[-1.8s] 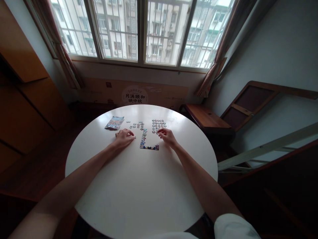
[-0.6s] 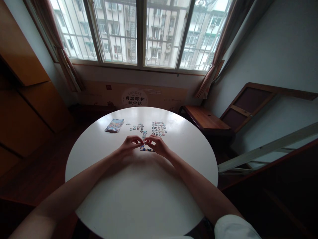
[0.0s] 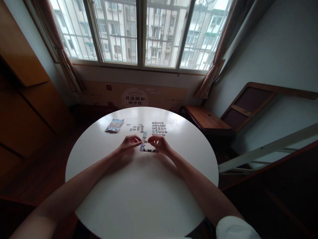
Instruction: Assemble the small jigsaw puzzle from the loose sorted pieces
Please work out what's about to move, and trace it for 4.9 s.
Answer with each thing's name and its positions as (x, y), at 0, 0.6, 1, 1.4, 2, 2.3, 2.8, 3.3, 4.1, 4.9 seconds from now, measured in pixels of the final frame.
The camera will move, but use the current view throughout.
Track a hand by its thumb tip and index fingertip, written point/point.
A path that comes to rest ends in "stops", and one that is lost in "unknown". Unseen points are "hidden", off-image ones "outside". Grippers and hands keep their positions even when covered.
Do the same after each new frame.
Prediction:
small jigsaw piece: (147, 141) (157, 140) (157, 141) (157, 141) (157, 141) (157, 141) (157, 141) (157, 141) (157, 141) (156, 145)
left hand: (143, 143)/(142, 143) (141, 141)/(139, 144) (141, 143)/(141, 144) (145, 146)/(146, 144) (146, 145)/(147, 147) (146, 145)/(146, 146) (146, 146)/(146, 148) (135, 132)/(133, 132) (140, 142)/(142, 141) (142, 150)/(146, 141)
right hand: (149, 141)/(147, 142) (160, 140)/(158, 140) (159, 142)/(158, 142) (159, 141)/(158, 142) (159, 142)/(158, 142) (159, 142)/(159, 142) (159, 142)/(158, 142) (159, 141)/(158, 141) (158, 142)/(158, 141) (158, 145)/(157, 144)

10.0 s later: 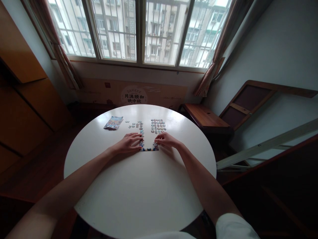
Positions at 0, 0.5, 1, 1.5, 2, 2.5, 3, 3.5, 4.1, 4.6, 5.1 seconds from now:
right hand: (155, 141)/(155, 143) (155, 141)/(156, 145) (155, 141)/(156, 145) (155, 141)/(156, 145) (155, 142)/(156, 144) (155, 142)/(156, 144) (156, 142)/(156, 144) (156, 142)/(155, 144) (156, 136)/(152, 135) (151, 130)/(143, 125) (147, 132)/(140, 129)

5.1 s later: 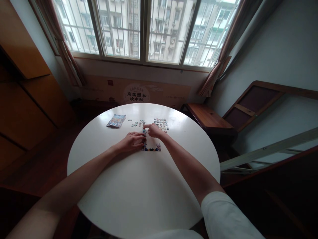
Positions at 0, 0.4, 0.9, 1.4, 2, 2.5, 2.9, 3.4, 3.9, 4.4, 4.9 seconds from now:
small jigsaw piece: (144, 127) (147, 131) (153, 135) (157, 138) (157, 139) (159, 136) (160, 132) (158, 133) (156, 135) stops
left hand: (143, 145)/(147, 138) (143, 145)/(147, 139) (144, 145)/(147, 139) (143, 145)/(147, 139) (143, 145)/(147, 139) (143, 145)/(147, 139) (143, 145)/(147, 139) (141, 145)/(145, 141) (143, 149)/(146, 135) (141, 150)/(143, 136) (138, 148)/(141, 137)

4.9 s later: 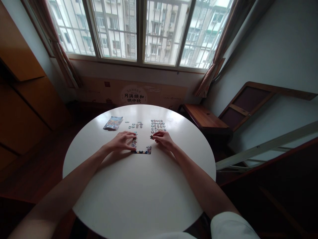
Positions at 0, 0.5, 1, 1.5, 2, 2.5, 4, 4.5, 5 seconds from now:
small jigsaw piece: (152, 137) (147, 139) (144, 140) (143, 139) (143, 140) (144, 141) (145, 143) (145, 144) (144, 141)
left hand: (135, 149)/(138, 138) (143, 142)/(143, 136) (144, 143)/(145, 140) (142, 140)/(142, 140) (142, 142)/(142, 140) (142, 144)/(143, 141) (143, 142)/(145, 141) (143, 144)/(143, 145) (142, 141)/(142, 142)
right hand: (152, 137)/(153, 136) (148, 138)/(148, 138) (146, 140)/(145, 138) (148, 137)/(148, 138) (149, 138)/(147, 139) (145, 139)/(144, 138) (147, 142)/(146, 141) stops

